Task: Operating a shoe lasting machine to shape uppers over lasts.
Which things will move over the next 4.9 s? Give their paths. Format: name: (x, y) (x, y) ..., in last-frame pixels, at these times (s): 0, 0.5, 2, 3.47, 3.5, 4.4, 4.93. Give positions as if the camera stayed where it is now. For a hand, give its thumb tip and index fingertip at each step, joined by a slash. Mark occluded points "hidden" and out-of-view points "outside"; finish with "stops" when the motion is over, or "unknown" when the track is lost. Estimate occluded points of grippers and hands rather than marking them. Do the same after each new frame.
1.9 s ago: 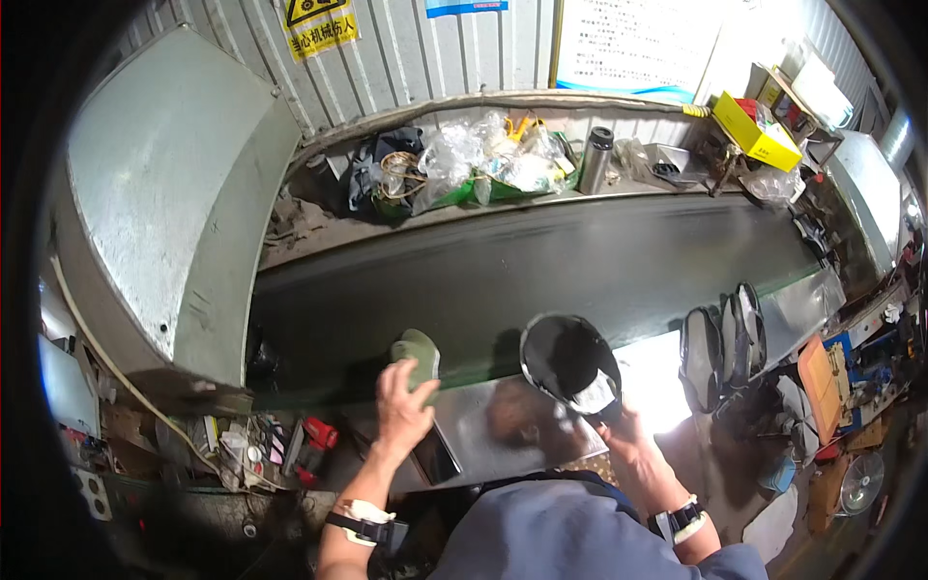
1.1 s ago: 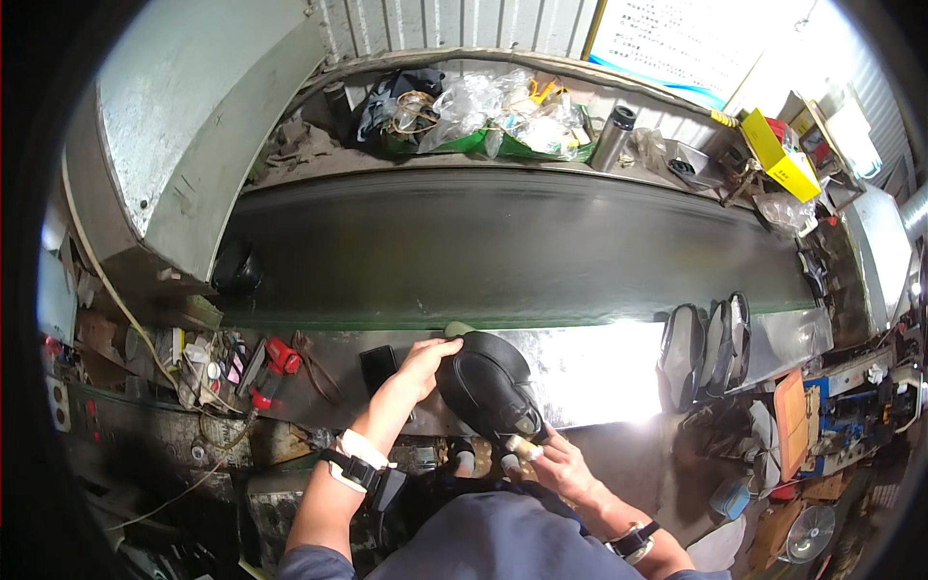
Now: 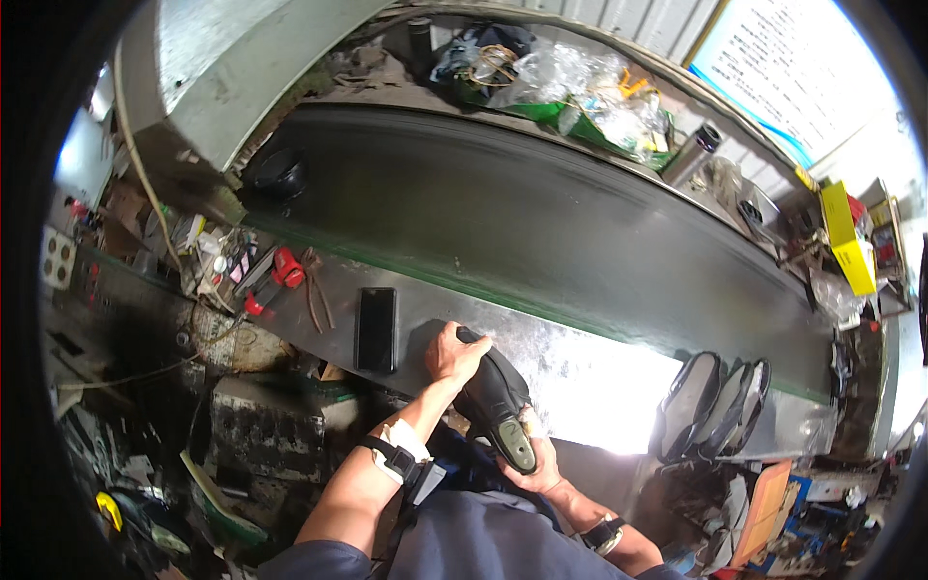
black leather shoe upper: (490, 389) (394, 422) (164, 538) (173, 511) (173, 512) (159, 516) (167, 522)
green shoe last with white insole: (512, 439) (447, 492) (196, 575) (200, 547) (201, 548) (188, 552) (187, 550)
left hand: (487, 339)/(460, 329) (376, 354)/(361, 354) (200, 535)/(217, 518) (194, 523)/(194, 514) (195, 524)/(195, 515) (183, 534)/(186, 518) (241, 567)/(237, 567)
right hand: (503, 462)/(524, 415) (440, 402)/(446, 376) (174, 514)/(167, 489) (179, 489)/(185, 448) (179, 490)/(187, 448) (186, 493)/(191, 502) (192, 466)/(204, 455)

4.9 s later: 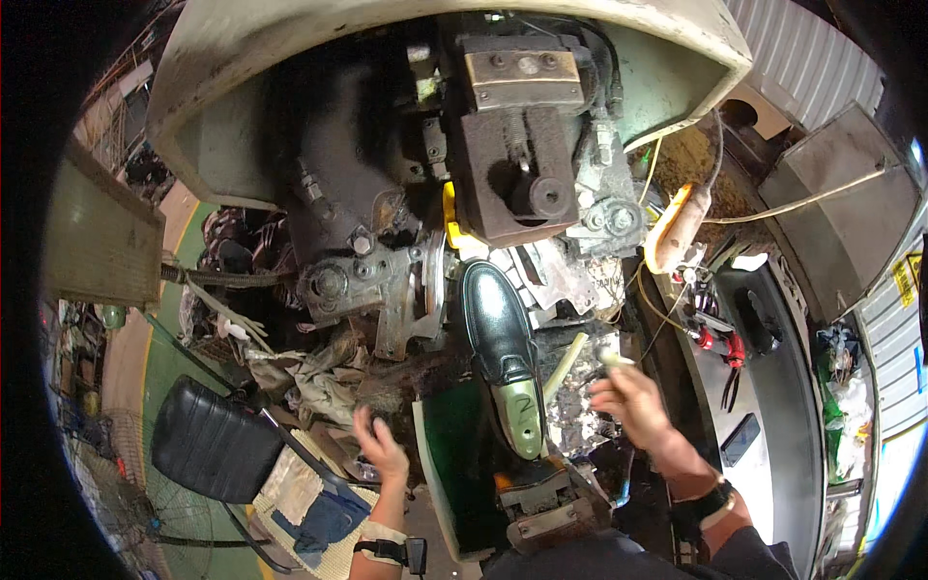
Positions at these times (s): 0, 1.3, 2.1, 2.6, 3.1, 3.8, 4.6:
green shoe last with white insole: (519, 415) (519, 415) (519, 415) (519, 415) hidden hidden (476, 370)
black shoe on green last: hidden (483, 442) (526, 563) (754, 503) outside outside outside
left hand: (383, 419)/(366, 406) (503, 446)/(494, 425) (374, 458)/(409, 429) (715, 463)/(711, 455) (772, 487)/(769, 486) (683, 377)/(666, 363) (492, 379)/(439, 342)
right hand: (618, 366)/(604, 363) (681, 405)/(678, 399) outside/(548, 539) (741, 523)/(733, 503) outside outside (685, 539)/(685, 536)

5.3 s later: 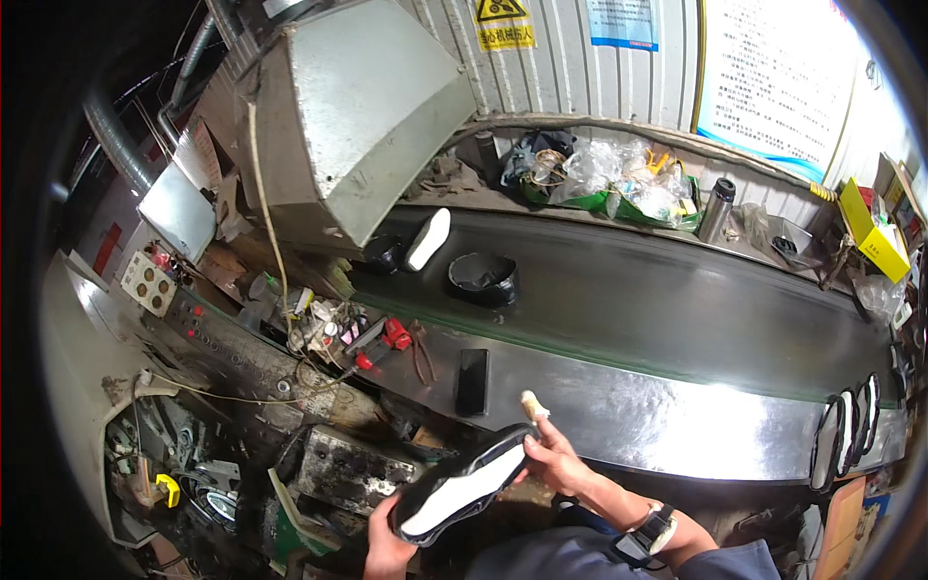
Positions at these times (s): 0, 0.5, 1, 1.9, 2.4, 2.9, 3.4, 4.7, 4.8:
black leather shoe upper: (461, 478) (751, 398) (810, 425) (810, 425) (810, 425) (810, 425) (810, 425) hidden hidden
green shoe last with white insole: (464, 489) (750, 396) (811, 424) (811, 424) (811, 424) (811, 424) (811, 424) hidden hidden
black leather shoe upper: (481, 278) (481, 278) (493, 283) (596, 400) (654, 404) (583, 422) (577, 415) (287, 533) (277, 530)
green shoe last with white insole: (428, 239) (428, 239) (428, 239) (494, 297) (574, 367) (571, 359) (593, 446) (309, 577) (296, 574)
left hand: (396, 495)/(417, 485) (509, 407)/(512, 408) (494, 304)/(496, 281) (460, 290)/(446, 265) (565, 421)/(589, 418) (579, 366)/(584, 379) (563, 365)/(559, 370) (238, 495)/(255, 499) (231, 501)/(248, 502)
right hand: (528, 440)/(526, 412) (763, 435)/(786, 420) (663, 403)/(675, 391) (620, 419)/(616, 414) (679, 454)/(667, 440) (594, 489)/(601, 477) (578, 477)/(606, 448) (314, 516)/(316, 505) (304, 515)/(307, 505)

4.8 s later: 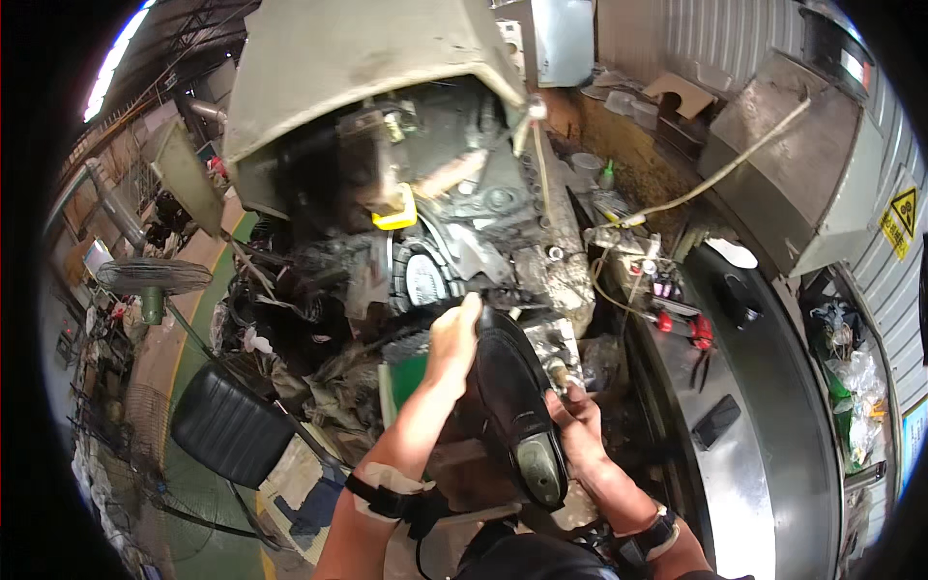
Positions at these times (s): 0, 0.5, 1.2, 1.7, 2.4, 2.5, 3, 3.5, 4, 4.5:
black leather shoe upper: (509, 384) (411, 303) (411, 280) (419, 289) (419, 288) (419, 288) (419, 288) (419, 288) (419, 288) hidden
green shoe last with white insole: (538, 465) (436, 363) (431, 339) (436, 349) (435, 348) (435, 348) (435, 348) (435, 348) (435, 348) hidden
left hand: (477, 305)/(483, 321) (400, 334)/(413, 336) (405, 326)/(418, 325) (410, 332)/(424, 329) (384, 355)/(394, 356) (350, 396)/(356, 397) (376, 446)/(385, 448) (332, 395)/(337, 393) (614, 396)/(619, 368) (727, 398)/(741, 388)
right hand: (550, 397)/(550, 386) (468, 321)/(480, 310) (465, 309)/(490, 305) (464, 312)/(497, 301) (495, 317)/(502, 314) (540, 329)/(550, 328) (661, 429)/(657, 432) (659, 456)/(658, 452) (676, 492)/(691, 473) (709, 539)/(721, 533)

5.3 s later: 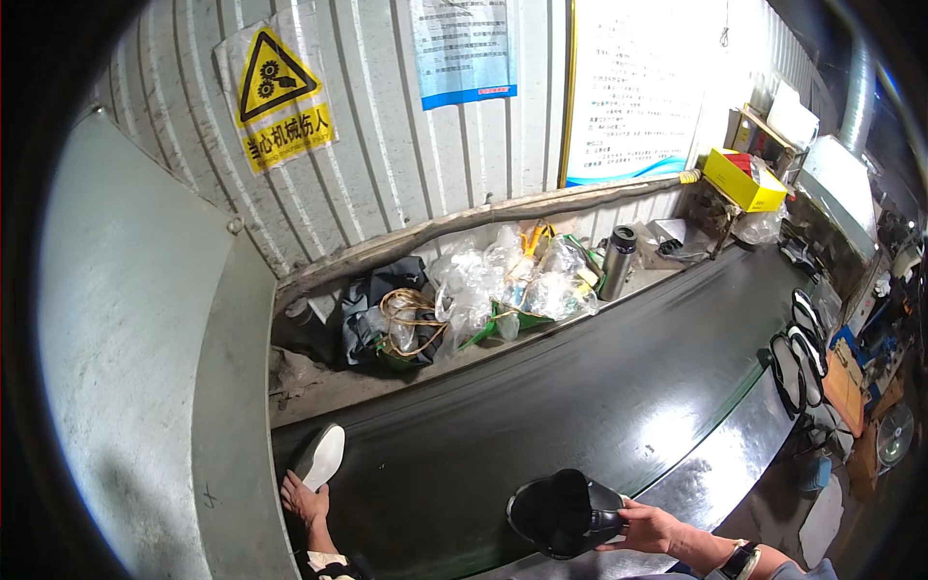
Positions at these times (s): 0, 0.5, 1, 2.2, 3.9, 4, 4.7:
black leather shoe upper: (566, 513) (619, 503) (662, 486) (609, 558) hidden hidden hidden
green shoe last with white insole: (320, 460) (402, 493) (627, 554) (663, 578) hidden hidden hidden
left hand: (327, 491)/(289, 472) (414, 535)/(385, 510) outside/(673, 573) (602, 536)/(558, 544) unknown
right hand: (619, 511)/(605, 501) (678, 502)/(659, 498) (727, 493)/(702, 497) outside/(661, 562) unknown

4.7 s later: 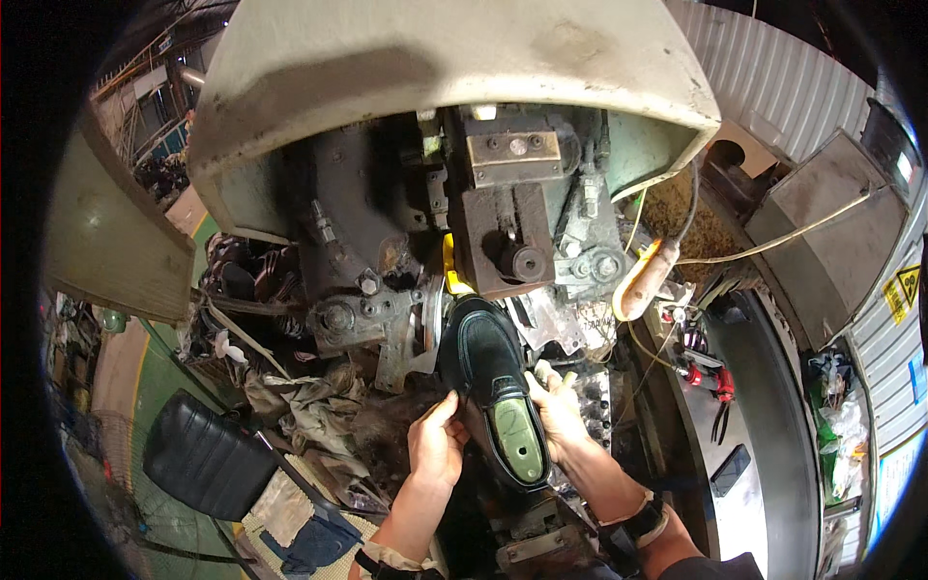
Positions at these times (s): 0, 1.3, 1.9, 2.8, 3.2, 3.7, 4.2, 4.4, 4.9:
black leather shoe upper: hidden hidden (477, 435) (367, 538) (425, 512) (637, 503) hidden hidden hidden
green shoe last with white insole: hidden hidden hidden (447, 570) (519, 565) (674, 534) hidden hidden hidden
black leather shoe upper: (484, 360) (491, 360) (508, 358) (492, 378) stops
green shoe last with white insole: (516, 439) (521, 448) (540, 438) (519, 444) stops
left hand: (450, 396)/(459, 395) (467, 404)/(494, 394) (495, 433)/(478, 427) (326, 513)/(331, 505) (372, 470)/(397, 438) (634, 454)/(620, 441) (686, 520)/(676, 506) (667, 520)/(655, 508) (614, 547)/(605, 529)
right hand: (526, 374)/(536, 362) (539, 390)/(501, 407) (554, 409)/(539, 412) (516, 566)/(499, 548) outside/(539, 536) (660, 563)/(695, 515) (746, 519)/(743, 504) (750, 512)/(751, 496) (766, 492)/(775, 476)

